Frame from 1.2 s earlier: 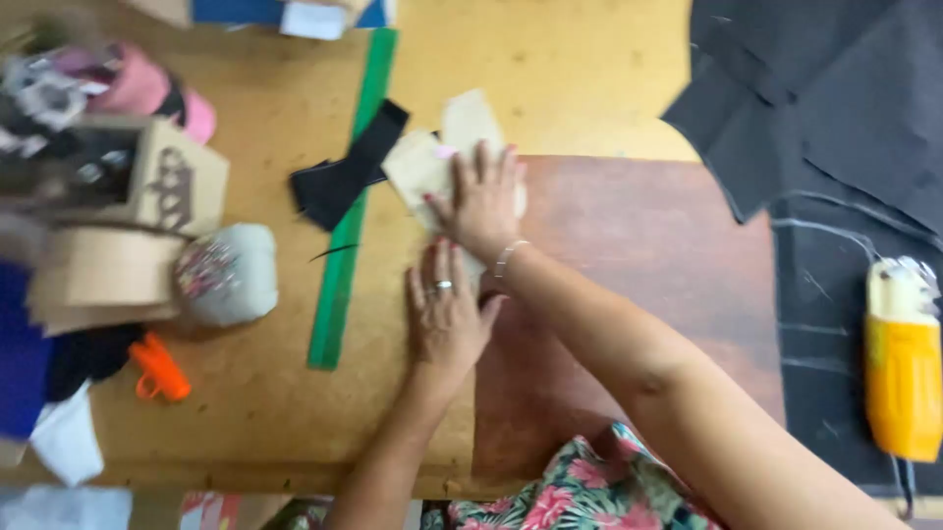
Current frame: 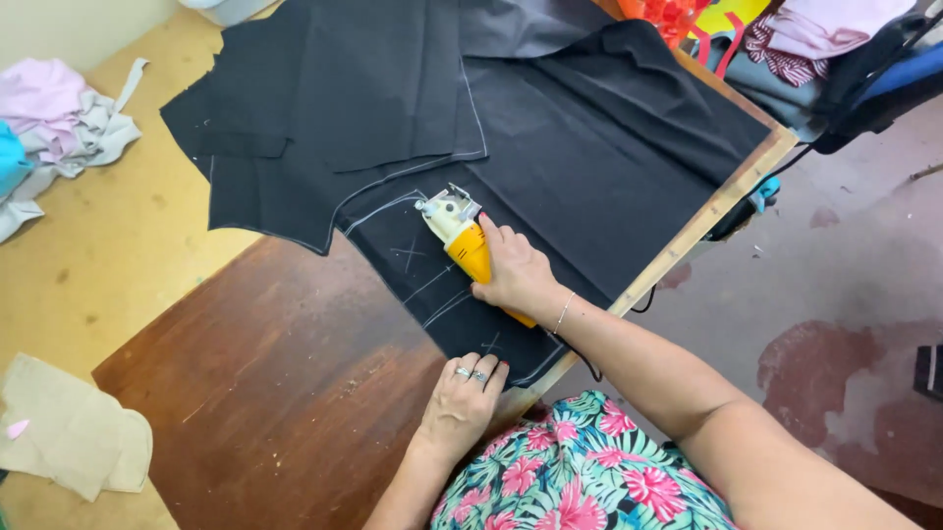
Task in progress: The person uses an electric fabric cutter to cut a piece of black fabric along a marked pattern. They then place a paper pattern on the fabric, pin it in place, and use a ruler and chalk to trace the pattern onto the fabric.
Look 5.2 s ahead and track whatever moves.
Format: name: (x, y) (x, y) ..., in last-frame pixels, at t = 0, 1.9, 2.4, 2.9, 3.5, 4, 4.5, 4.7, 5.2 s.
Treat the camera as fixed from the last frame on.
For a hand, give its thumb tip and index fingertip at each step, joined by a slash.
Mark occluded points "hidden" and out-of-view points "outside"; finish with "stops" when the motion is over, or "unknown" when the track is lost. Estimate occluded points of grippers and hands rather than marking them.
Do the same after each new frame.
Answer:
yellow electric fabric cutter: (471, 250) hidden hidden hidden (649, 138) stops
large black fabric sheet: (589, 177) (506, 215) (465, 210) (445, 213) (504, 173) (489, 218) (464, 293) (417, 241) (465, 197)
cut black garment piece: (295, 147) (250, 195) (223, 231) (292, 387) (311, 383) (309, 427) (300, 393) (204, 384) (210, 344)
left hand: (490, 376)/(504, 363) (398, 189)/(393, 175) (356, 230)/(359, 224) (296, 495)/(309, 482) (289, 525)/outside (308, 511)/(246, 528) outside/(294, 497) (327, 515)/(296, 505) (317, 426)/(270, 410)

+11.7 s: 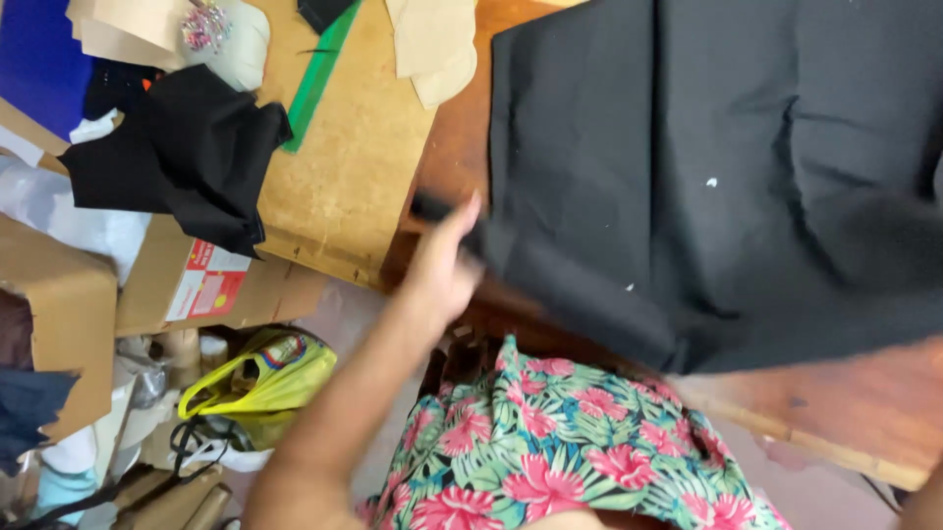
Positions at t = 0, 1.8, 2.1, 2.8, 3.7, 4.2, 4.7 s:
large black fabric sheet: (722, 184) (664, 204) (682, 207) (707, 172) (713, 224) stops
narrow rounded paper pattern: (445, 71) (445, 71) (445, 71) (445, 71) (485, 151) (541, 235) (552, 215)
left hand: (474, 188)/(481, 188) (522, 236)/(494, 184) (538, 241)/(513, 179) (515, 195)/(501, 156) (553, 259)/(557, 238) (422, 231)/(431, 233) (489, 240)/(480, 195)

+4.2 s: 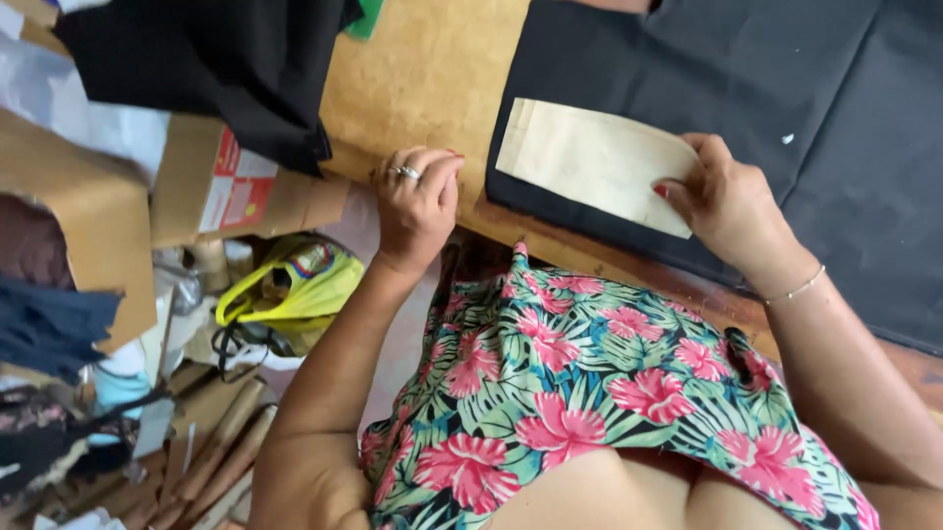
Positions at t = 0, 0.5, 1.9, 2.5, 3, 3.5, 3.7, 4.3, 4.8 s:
large black fabric sheet: (810, 132) (810, 132) (940, 76) outside outside stops
narrow rounded paper pattern: (597, 162) (613, 140) (651, 165) stops
wide tapered paper pattern: outside outside outside outside outside outside (621, 27) (648, 135) (615, 163)
left hand: (452, 164)/(462, 165) (528, 163)/(517, 110) (511, 165)/(499, 175) (636, 179)/(670, 94) outside outside (632, 116)/(606, 88) (605, 127)/(610, 134) (595, 123)/(573, 138)
right hand: (665, 191)/(682, 151) (663, 169)/(692, 118) unknown

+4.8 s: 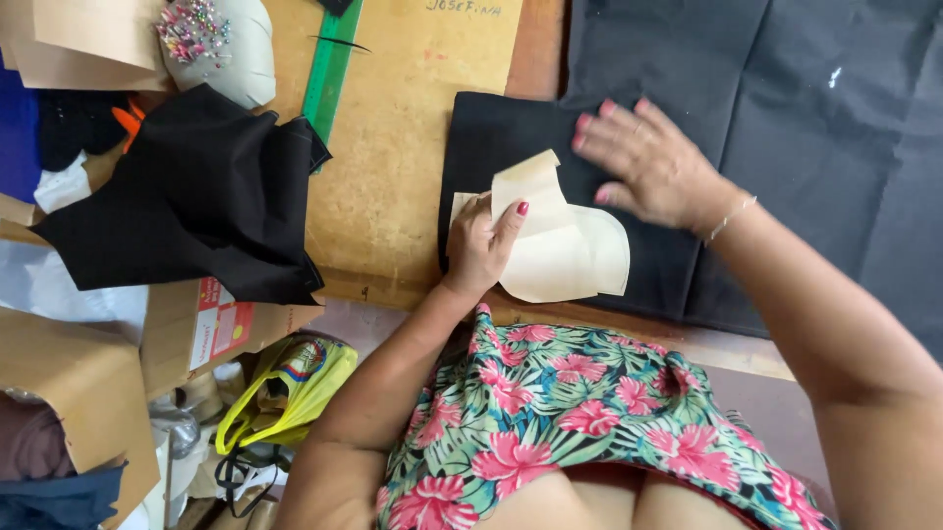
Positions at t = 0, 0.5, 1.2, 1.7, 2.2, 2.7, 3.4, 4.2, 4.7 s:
narrow rounded paper pattern: (567, 250) (567, 250) (567, 250) (567, 250) (567, 250) (567, 250) (567, 250) (512, 235) (520, 226)
wide tapered paper pattern: (542, 233) (516, 183) (603, 154) (599, 149) (601, 150) (599, 147) (588, 146) (570, 151) (570, 151)
left hand: (525, 201)/(512, 212) (480, 191)/(498, 197) (570, 242)/(557, 213) (555, 216)/(541, 179) (548, 210)/(539, 177) (550, 207)/(539, 176) (523, 193)/(529, 174) (469, 220)/(462, 187) (467, 214)/(463, 176)
right hand: (593, 199)/(577, 138) (590, 243)/(594, 205) (658, 142)/(676, 113) (660, 140)/(677, 112) (661, 141)/(681, 114) (657, 136)/(683, 102) (651, 150)/(677, 104) (590, 257)/(611, 205) (586, 250)/(606, 199)

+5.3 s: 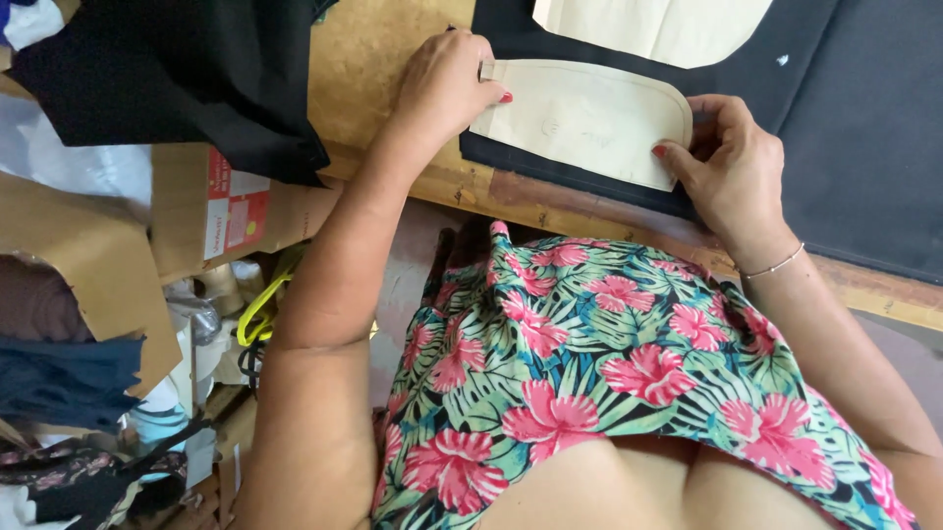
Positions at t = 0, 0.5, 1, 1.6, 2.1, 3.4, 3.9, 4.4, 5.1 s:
narrow rounded paper pattern: (578, 121) (584, 120) (581, 118) (585, 102) (585, 102) (591, 139) (594, 145) (592, 151) (589, 162)
wide tapered paper pattern: (656, 25) (656, 25) (656, 25) (656, 25) (656, 25) (656, 25) (656, 25) (685, 13) (676, 26)
left hand: (506, 93)/(471, 92) (502, 96)/(486, 43) (588, 187)/(591, 170) (588, 140)/(578, 146) (589, 142)/(582, 151) (546, 127)/(550, 81) (515, 110)/(509, 87) (524, 122)/(507, 73) (519, 124)/(507, 93)
right hand: (663, 150)/(688, 113) (661, 152)/(690, 112) (670, 157)/(700, 101) (643, 199)/(654, 171) (661, 172)/(662, 165) (647, 192)/(668, 137) (685, 153)/(702, 111) (770, 11)/outside (769, 22)/outside

